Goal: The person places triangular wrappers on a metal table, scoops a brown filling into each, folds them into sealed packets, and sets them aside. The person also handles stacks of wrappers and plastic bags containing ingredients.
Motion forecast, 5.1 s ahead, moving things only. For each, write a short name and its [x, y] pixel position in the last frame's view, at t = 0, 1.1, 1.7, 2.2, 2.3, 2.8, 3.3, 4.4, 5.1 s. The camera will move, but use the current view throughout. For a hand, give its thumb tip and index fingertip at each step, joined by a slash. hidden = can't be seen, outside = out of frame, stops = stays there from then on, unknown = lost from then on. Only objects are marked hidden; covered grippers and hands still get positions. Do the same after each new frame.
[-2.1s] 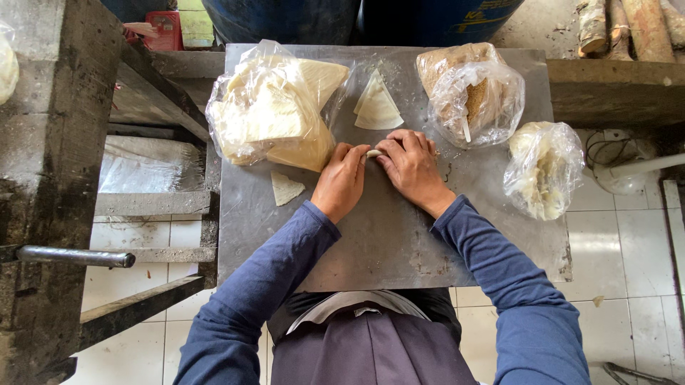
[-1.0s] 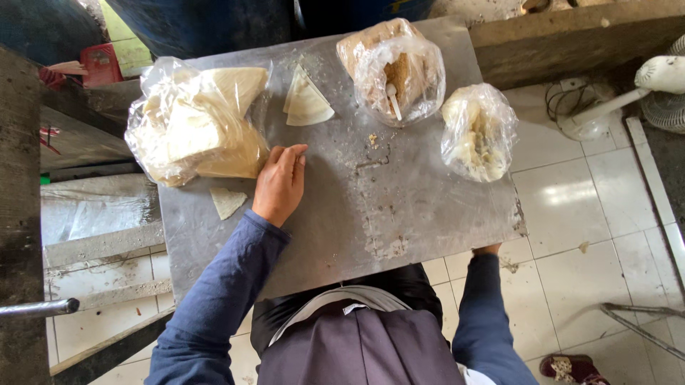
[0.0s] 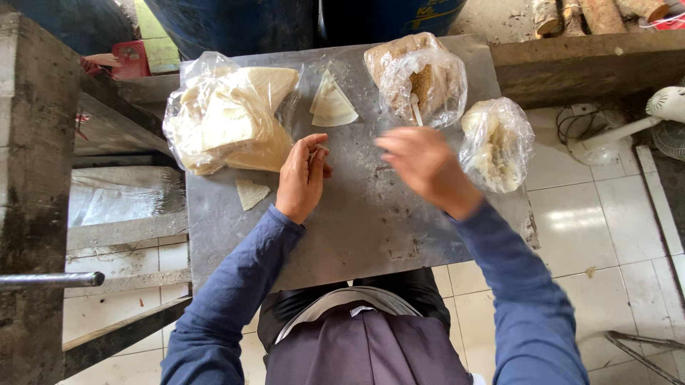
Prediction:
triangular pastry wrapper: [334, 104] [339, 66] [339, 157] [348, 168] stops
small white plastic spoon: [416, 111] [416, 111] [416, 111] [413, 111] [412, 111] [419, 100] hidden [415, 122] [350, 169]
left hand: [319, 152]/[322, 140] [325, 155]/[329, 145] [327, 157]/[325, 148] [339, 180]/[329, 158] [337, 181]/[329, 159] [331, 173]/[326, 157] stops
right hand: [394, 159]/[393, 144] [351, 46]/[353, 45] [355, 178]/[348, 170] [405, 126]/[411, 116] [411, 123]/[418, 113] [427, 108]/[425, 98] [431, 109]/[433, 107] [428, 126]/[423, 122] [364, 172]/[357, 163]

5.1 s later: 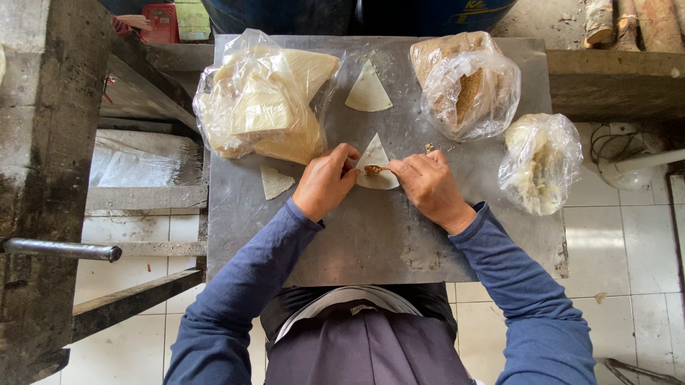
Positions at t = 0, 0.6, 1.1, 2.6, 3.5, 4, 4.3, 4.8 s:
small white plastic spoon: [382, 169] [379, 170] [461, 111] [450, 117] stops
left hand: [356, 172]/[354, 156] [354, 172]/[352, 156] [354, 167]/[356, 155] [360, 178]/[360, 169] [366, 188]/[368, 170] [365, 185]/[369, 171] [366, 183]/[368, 176] [367, 173]/[366, 166]
right hand: [396, 173]/[390, 163] [401, 175]/[389, 166] [470, 120]/[470, 116] [382, 185]/[375, 170] stops

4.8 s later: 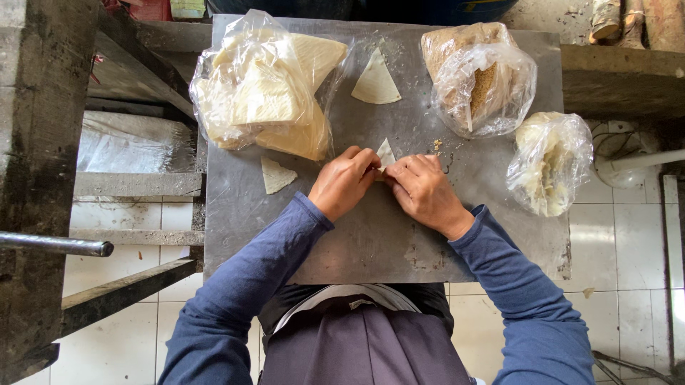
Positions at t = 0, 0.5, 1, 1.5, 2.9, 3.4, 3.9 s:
triangular pastry wrapper: [384, 158] [383, 163] [384, 159] [384, 156] [377, 147] [378, 142] [578, 193]
left hand: [376, 172]/[374, 164] [373, 177]/[370, 172] [373, 169]/[368, 165] [372, 168]/[369, 162] [361, 161]/[368, 138] [362, 154]/[367, 130] [360, 156]/[364, 132]
right hand: [392, 183]/[388, 171] [386, 182]/[386, 167] [383, 177]/[384, 165] [383, 170]/[383, 161] [380, 168]/[385, 134] [386, 152]/[386, 138] [574, 208]/[584, 201]

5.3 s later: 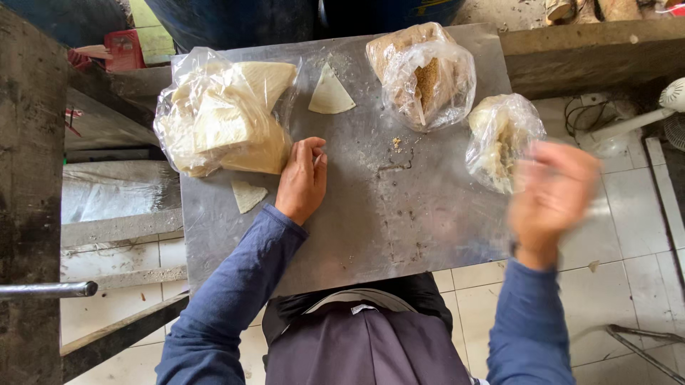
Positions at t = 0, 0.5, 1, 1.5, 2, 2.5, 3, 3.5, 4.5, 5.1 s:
triangular pastry wrapper: [330, 93] [319, 89] [331, 78] [327, 80] [326, 78] [330, 37] [327, 134] [339, 149] stops
small white plastic spoon: [421, 112] [421, 112] [421, 112] [421, 112] [421, 112] [421, 112] [421, 112] [411, 94] [433, 80] [430, 88]
left hand: [323, 157]/[320, 143] [326, 159]/[324, 148] [325, 150]/[326, 139] [324, 152]/[325, 140] [323, 153]/[326, 142] [323, 153]/[325, 143] [313, 145]/[315, 134] [332, 162]/[318, 139] stops
right hand: [529, 169]/[536, 161] [330, 105]/[328, 102] [348, 96]/[352, 85] [335, 92]/[341, 77] [338, 68]/[339, 65] [337, 15]/[335, 9] [341, 140]/[334, 133] [405, 103]/[411, 96] [433, 91]/[433, 84] [439, 89]/[437, 86]

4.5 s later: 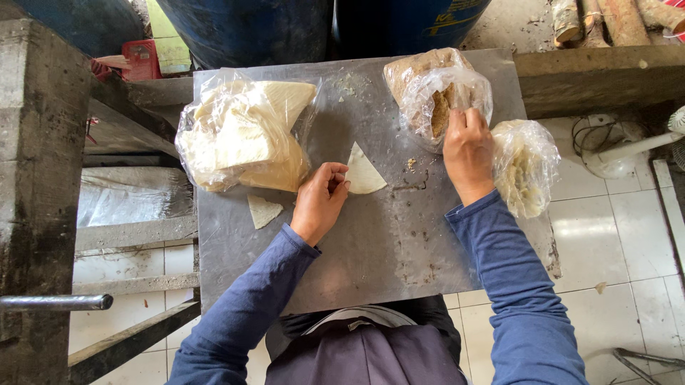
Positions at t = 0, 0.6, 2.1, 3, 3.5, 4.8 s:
small white plastic spoon: [453, 109] [450, 117] [368, 173] [367, 171] [442, 117] [435, 132]
right hand: [453, 121]/[453, 114] [460, 119]/[457, 116] [387, 177]/[379, 169] [387, 173]/[380, 166] [459, 124]/[456, 122] [372, 184]/[367, 175]

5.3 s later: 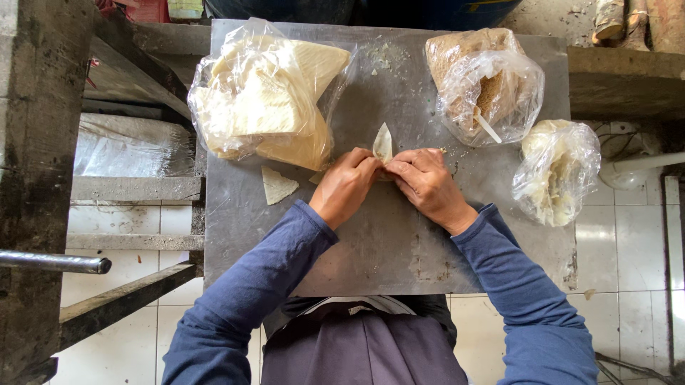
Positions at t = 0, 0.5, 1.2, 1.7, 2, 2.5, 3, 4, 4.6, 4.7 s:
left hand: [375, 173]/[378, 163] [367, 178]/[378, 164] [367, 176]/[378, 163] [372, 165]/[374, 150] [371, 164]/[373, 156] [365, 168]/[369, 163] [373, 161]/[369, 154] [373, 156]/[371, 152] [361, 153]/[366, 137] [359, 152]/[364, 132]
right hand: [392, 177]/[388, 165] [391, 186]/[388, 167] [392, 176]/[388, 166] [392, 169]/[388, 155] [391, 176]/[386, 164] [385, 173]/[385, 159] [385, 168]/[383, 156] [387, 160]/[386, 148] [380, 169]/[386, 134] [375, 160]/[385, 119]

